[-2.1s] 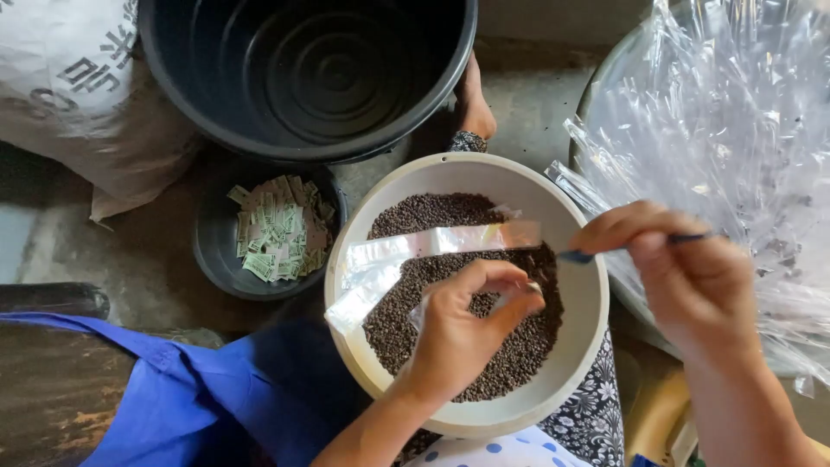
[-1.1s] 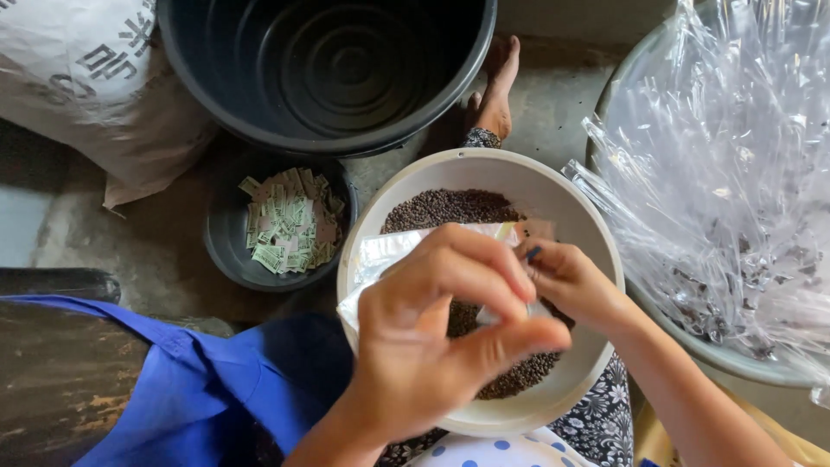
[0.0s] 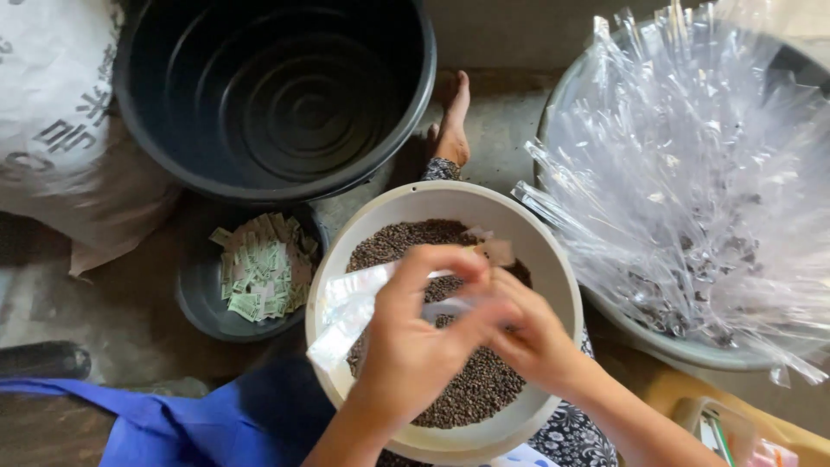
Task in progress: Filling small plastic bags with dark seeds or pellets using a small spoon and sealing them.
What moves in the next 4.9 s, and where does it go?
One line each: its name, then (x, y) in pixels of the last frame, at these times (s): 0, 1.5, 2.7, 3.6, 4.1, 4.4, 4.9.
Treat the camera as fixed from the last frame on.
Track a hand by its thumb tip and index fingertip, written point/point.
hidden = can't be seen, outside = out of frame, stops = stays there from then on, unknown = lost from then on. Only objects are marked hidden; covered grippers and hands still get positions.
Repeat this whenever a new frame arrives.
small blue spoon: hidden hidden hidden (505, 277) (544, 319) (536, 289) (534, 338)
narrow clear plastic bag: (451, 307) (479, 305) hidden hidden hidden hidden hidden
narrow clear plastic bag: hidden hidden (459, 311) (446, 302) (481, 299) (475, 300) (451, 302)
left hand: (512, 311)/(488, 273) (463, 295)/(474, 288) (459, 387)/(400, 365) (475, 307)/(457, 285) (551, 351)/(511, 239) (459, 267)/(474, 277) (519, 300)/(527, 263)
right hand: (469, 331)/(458, 304) (493, 323)/(488, 332) (479, 295)/(471, 293) (506, 315)/(485, 301) (492, 313)/(490, 309) (495, 310)/(491, 272) (511, 343)/(495, 325)

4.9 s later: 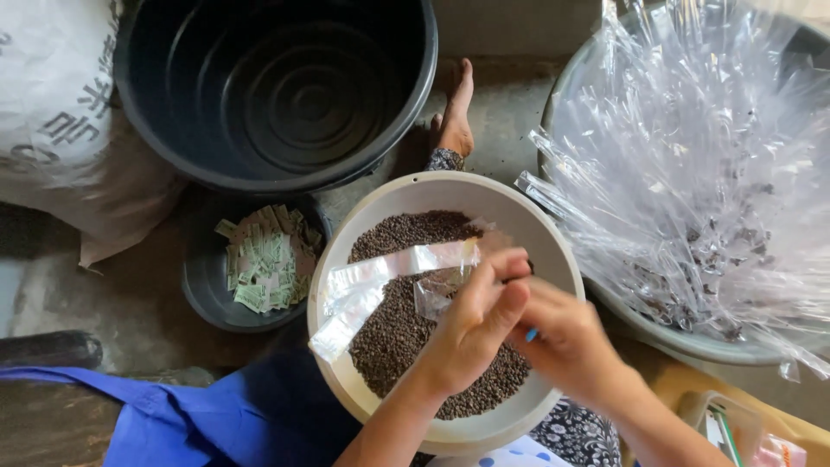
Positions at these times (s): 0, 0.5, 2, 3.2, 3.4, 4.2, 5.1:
small blue spoon: (532, 332) (516, 366) (538, 354) (478, 294) (521, 277) (614, 236) (530, 293)
narrow clear plastic bag: (447, 296) (472, 314) (457, 278) hidden hidden hidden hidden
narrow clear plastic bag: hidden hidden hidden (405, 359) (448, 361) (517, 279) (498, 311)
left hand: (513, 294)/(525, 256) (463, 267)/(472, 257) (397, 202)/(402, 205) (456, 364)/(404, 354) (492, 366)/(475, 357) (476, 311)/(483, 332) (496, 345)/(494, 319)
right hand: (509, 338)/(492, 319) (495, 354)/(474, 346) (514, 352)/(508, 357) (474, 285)/(474, 302) (524, 251)/(513, 274) (578, 237)/(577, 239) (506, 310)/(495, 299)

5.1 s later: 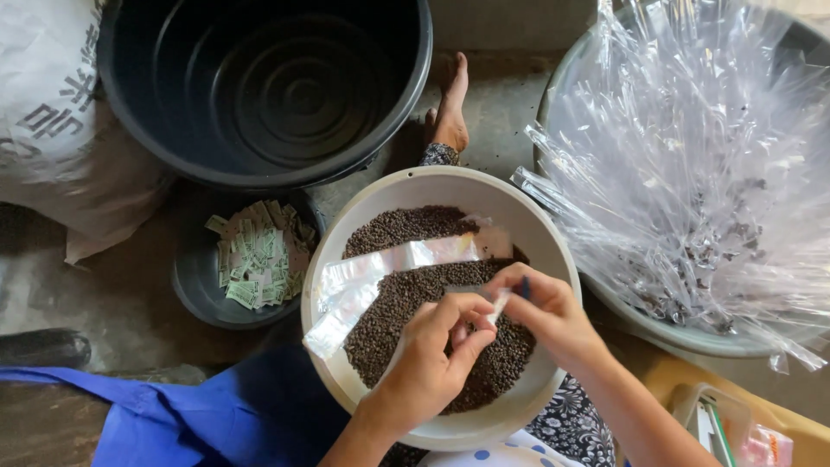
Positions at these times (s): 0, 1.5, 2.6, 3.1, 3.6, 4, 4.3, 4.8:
small blue spoon: (524, 287) hidden hidden (478, 374) (493, 307) (521, 295) (524, 340) (703, 252)
narrow clear plastic bag: hidden hidden (456, 296) (432, 332) (455, 300) (480, 303) (429, 261) (664, 221)
left hand: (491, 340)/(489, 314) (494, 381)/(462, 364) (501, 310)/(481, 259) (420, 277)/(418, 252) (461, 300)/(460, 285) (486, 308)/(480, 289) (359, 189)/(365, 191) (495, 257)/(502, 249)
right hand: (501, 305)/(490, 294) (474, 289)/(447, 273) (485, 324)/(465, 279) (452, 372)/(439, 372) (463, 324)/(462, 317) (493, 294)/(486, 275) (497, 338)/(493, 342) (688, 247)/(663, 251)

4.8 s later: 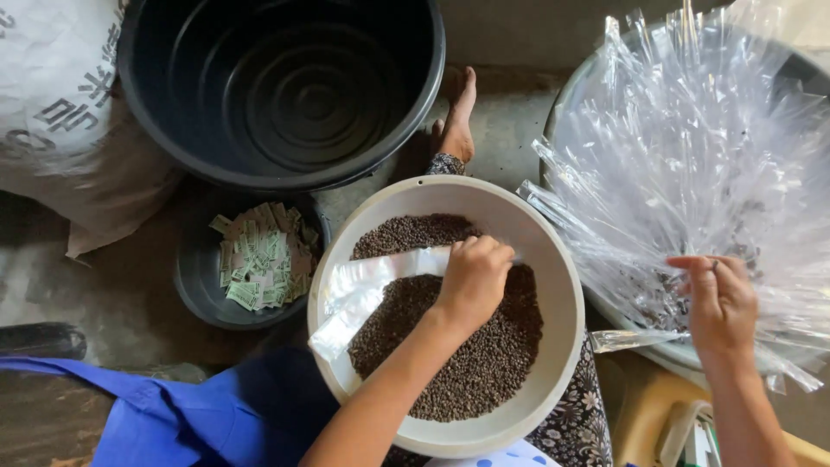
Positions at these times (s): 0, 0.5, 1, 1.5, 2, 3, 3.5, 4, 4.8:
small blue spoon: (712, 266) (624, 267) (514, 269) (486, 259) (528, 284) (500, 350) (511, 275) (538, 285) (691, 268)
narrow clear plastic bag: hidden (466, 275) (457, 284) (476, 329) (459, 351) (462, 311) (474, 279) (486, 281) (649, 236)
left hand: (506, 260)/(514, 253) (462, 276)/(474, 272) (504, 300)/(484, 242) (492, 427)/(444, 400) (508, 367)/(489, 345) (437, 255)/(441, 244) (478, 280)/(478, 273) (513, 296)/(503, 289) (511, 258)/(516, 257)
right hand: (698, 260)/(671, 264) (465, 287)/(461, 293) (492, 277)/(486, 280) (487, 277)/(469, 271) (527, 264)/(521, 285) (496, 352)/(469, 337) (484, 277)/(488, 271) (502, 281)/(498, 251) (670, 265)/(643, 268)

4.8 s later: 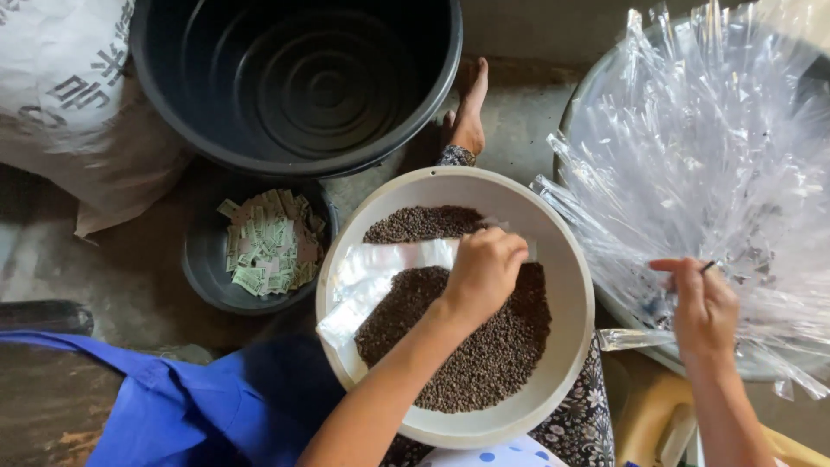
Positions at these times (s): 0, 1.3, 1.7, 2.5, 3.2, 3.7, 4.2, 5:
small blue spoon: (705, 267) hidden (637, 241) (552, 281) (612, 303) (679, 248) (592, 285) (499, 279)
narrow clear plastic bag: hidden (468, 269) (529, 274) (520, 298) (540, 219) hidden hidden hidden
narrow clear plastic bag: hidden hidden hidden hidden hidden (441, 250) (434, 256) (450, 327)
left hand: (522, 251)/(528, 250) (519, 278)/(470, 252) (494, 301)/(498, 314) (516, 329)/(514, 305) (489, 168)/(481, 145) (510, 217)/(519, 217) (515, 222)/(523, 194) (486, 347)/(456, 337)
right hand: (684, 263)/(655, 266) (470, 340)/(461, 334) (601, 245)/(598, 254) (524, 292)/(518, 282) (585, 301)/(584, 293) (666, 243)/(632, 250) (598, 253)/(573, 261) (499, 265)/(494, 290)

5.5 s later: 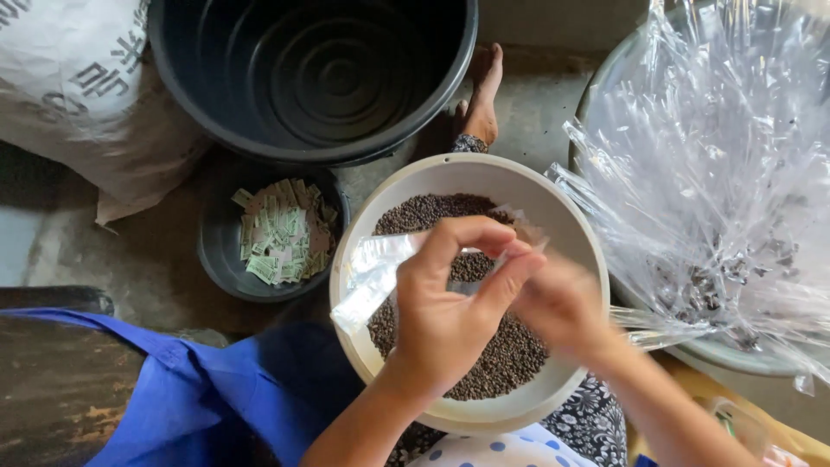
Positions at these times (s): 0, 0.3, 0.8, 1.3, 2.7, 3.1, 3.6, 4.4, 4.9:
small blue spoon: (509, 291) (511, 304) (515, 334) (516, 254) hidden (530, 259) (554, 254) (609, 242) (596, 274)
narrow clear plastic bag: (486, 279) (529, 285) (481, 313) (500, 252) (704, 219) hidden hidden hidden hidden
narrow clear plastic bag: hidden hidden hidden hidden (439, 243) (428, 268) (522, 292) (468, 301) (520, 295)
left hand: (537, 267)/(510, 233) (578, 322)/(540, 227) (465, 264)/(479, 241) (481, 267)/(503, 268) (512, 247)/(521, 246) (546, 240)/(547, 229) (530, 330)/(516, 318) (525, 298)/(507, 276) (537, 318)/(533, 313)
right hand: (515, 296)/(501, 257) (522, 307)/(519, 291) (490, 339)/(490, 329) (506, 255)/(504, 261) (728, 258)/(718, 251) (511, 265)/(499, 254) (506, 292)/(488, 268) (632, 234)/(606, 234) (568, 281)/(554, 277)

